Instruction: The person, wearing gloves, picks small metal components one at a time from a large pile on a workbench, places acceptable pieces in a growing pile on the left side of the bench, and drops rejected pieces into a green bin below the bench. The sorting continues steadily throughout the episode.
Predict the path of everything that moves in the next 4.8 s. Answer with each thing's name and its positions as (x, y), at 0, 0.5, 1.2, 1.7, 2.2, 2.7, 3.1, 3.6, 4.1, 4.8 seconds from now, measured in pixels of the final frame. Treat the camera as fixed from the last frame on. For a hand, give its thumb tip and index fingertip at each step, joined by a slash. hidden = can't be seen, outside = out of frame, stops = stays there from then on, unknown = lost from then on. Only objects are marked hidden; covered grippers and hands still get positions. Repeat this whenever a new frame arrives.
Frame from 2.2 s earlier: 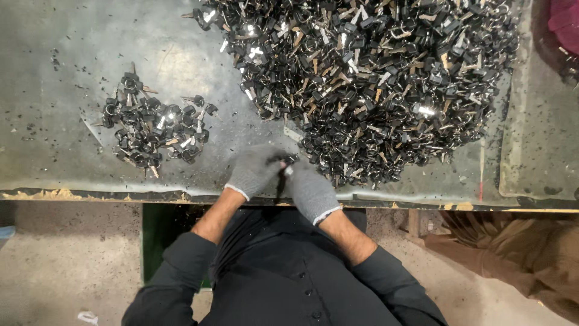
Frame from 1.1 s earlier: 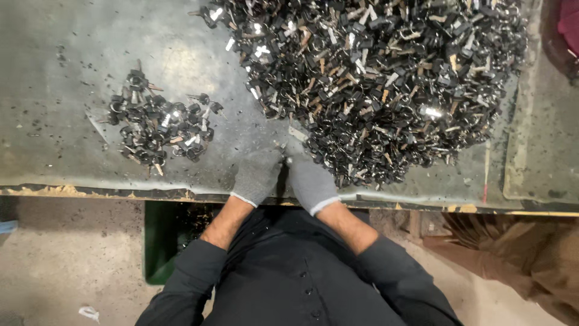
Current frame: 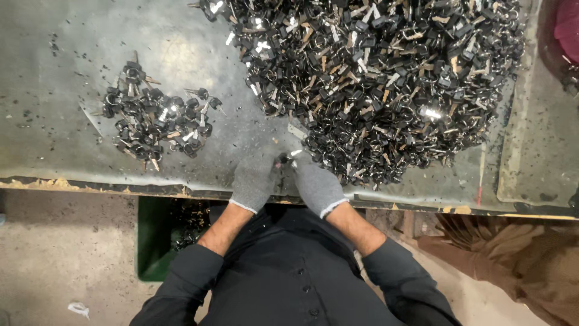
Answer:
black-headed keys on a ring: (287, 158) (284, 155) (207, 121) stops
black-headed keys on a ring: hidden hidden (263, 110) (258, 136) (290, 175) (292, 186) (282, 147) (288, 152) stops
small metal trimming tool: (294, 165) (290, 162) (280, 179) (285, 175) (305, 175) (304, 178) (298, 174) (290, 165) (292, 167) (286, 168)
left hand: (282, 159)/(281, 149) (281, 162)/(282, 148) (262, 110)/(270, 104) (268, 134)/(260, 121) (288, 180)/(295, 163) (283, 190)/(290, 179) (284, 160)/(279, 131) (281, 164)/(283, 157) (282, 166)/(281, 163) (275, 166)/(284, 150)
right hand: (292, 170)/(298, 156) (286, 161)/(299, 159) (273, 188)/(281, 172) (281, 180)/(286, 148) (292, 177)/(297, 159) (296, 186)/(299, 160) (292, 179)/(306, 155) (292, 168)/(299, 136) (298, 175)/(303, 154) (293, 173)/(299, 168)

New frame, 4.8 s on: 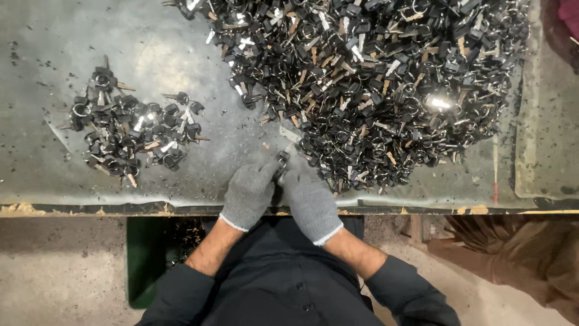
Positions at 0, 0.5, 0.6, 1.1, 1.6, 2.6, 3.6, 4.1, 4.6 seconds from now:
small metal trimming tool: (281, 176) (295, 177) (288, 180) (294, 170) (306, 173) (292, 171) stops
left hand: (269, 175)/(278, 156) (277, 178)/(271, 178) (275, 180)/(271, 181) (282, 191)/(275, 188) (285, 172)/(286, 162) (282, 171)/(280, 164) (278, 172)/(280, 162) (277, 175)/(276, 155) (274, 179)/(274, 165)
right hand: (289, 181)/(295, 175) (295, 189)/(304, 162) (291, 185)/(303, 159) (292, 185)/(299, 177) (301, 182)/(313, 180) (303, 176)/(305, 163) (293, 180)/(301, 172) stops

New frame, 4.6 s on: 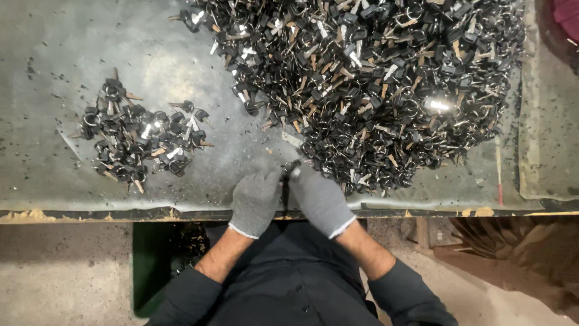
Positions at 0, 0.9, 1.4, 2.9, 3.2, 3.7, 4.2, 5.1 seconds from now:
black-headed keys on a ring: (291, 168) (244, 152) (210, 143) stops
black-headed keys on a ring: hidden hidden (271, 129) (289, 167) (292, 164) (297, 167) (296, 175) (286, 175)
small metal trimming tool: (296, 172) (295, 177) (290, 184) (295, 172) (294, 175) (295, 181) (297, 186) (280, 199)
left hand: (278, 184)/(278, 171) (261, 157)/(256, 158) (279, 124)/(268, 114) (278, 176)/(284, 165) (277, 181)/(282, 167) (278, 182)/(287, 172) (284, 185)/(278, 182) (286, 175)/(284, 165)
right hand: (297, 184)/(305, 179) (288, 185)/(304, 180) (288, 194)/(295, 167) (298, 182)/(308, 181) (298, 181)/(305, 176) (300, 185)/(302, 178) (301, 198)/(306, 195) (288, 205)/(297, 195)

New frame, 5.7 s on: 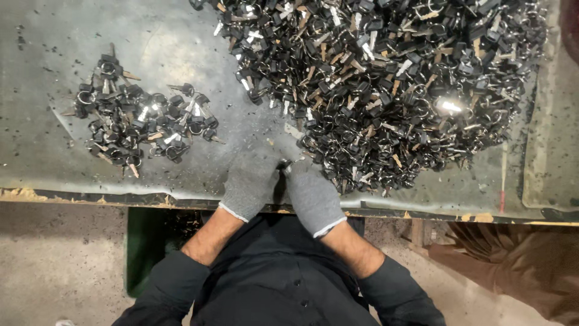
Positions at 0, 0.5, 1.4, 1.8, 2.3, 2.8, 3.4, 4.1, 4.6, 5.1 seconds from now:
black-headed keys on a ring: (283, 165) (282, 158) (287, 171) (246, 150) (215, 129) stops
small metal trimming tool: (289, 169) (289, 168) (296, 176) (293, 175) (294, 183) (290, 166) (301, 163) (290, 169) stops
left hand: (274, 172)/(281, 157) (278, 172)/(279, 166) (275, 175)/(273, 169) (261, 163)/(251, 164) (289, 153)/(278, 145) (281, 158)/(280, 152) (282, 167)/(285, 158) (280, 168)/(277, 161) (281, 170)/(275, 163) (281, 165)/(282, 154)
right hand: (294, 175)/(305, 165) (300, 176)/(307, 168) (297, 183)/(300, 170) (290, 189)/(300, 163) (294, 193)/(303, 178) (294, 182)/(299, 171) (299, 181)/(307, 177) (301, 179)/(302, 164) (298, 176)/(304, 169) (295, 172)/(302, 165)

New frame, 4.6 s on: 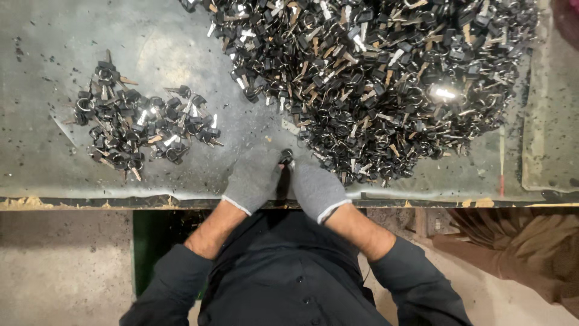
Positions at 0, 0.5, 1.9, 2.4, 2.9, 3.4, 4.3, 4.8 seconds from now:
black-headed keys on a ring: (287, 157) (286, 155) (290, 153) (286, 152) (284, 155) (289, 156) (290, 170) (291, 151)
small metal trimming tool: (292, 164) (288, 164) (295, 164) (289, 166) (292, 162) (288, 173) (285, 188) (293, 165)
left hand: (281, 167)/(275, 160) (280, 162)/(281, 151) (281, 171)/(280, 161) (276, 175)/(281, 159) (273, 174)/(275, 160) (278, 176)/(275, 181) (292, 168)/(301, 159) (282, 167)/(283, 157)
right hand: (298, 172)/(304, 165) (295, 168)/(302, 161) (287, 183)/(288, 174) (306, 174)/(304, 147) (286, 175)/(295, 163) (299, 178)/(305, 159) (288, 196)/(293, 185) (300, 173)/(307, 166)

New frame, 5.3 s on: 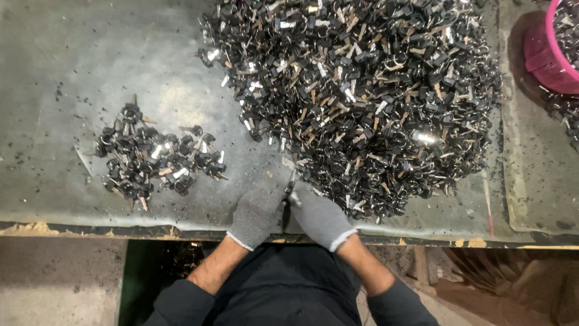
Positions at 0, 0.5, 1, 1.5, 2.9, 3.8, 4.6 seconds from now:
black-headed keys on a ring: (289, 188) (291, 188) (289, 187) (285, 188) (283, 194) (285, 195) (190, 160)
left hand: (284, 202)/(287, 187) (284, 201)/(286, 185) (279, 203)/(282, 190) (282, 206)/(283, 194) (276, 206)/(274, 199) (272, 202)/(263, 207) (264, 138)/(266, 124)

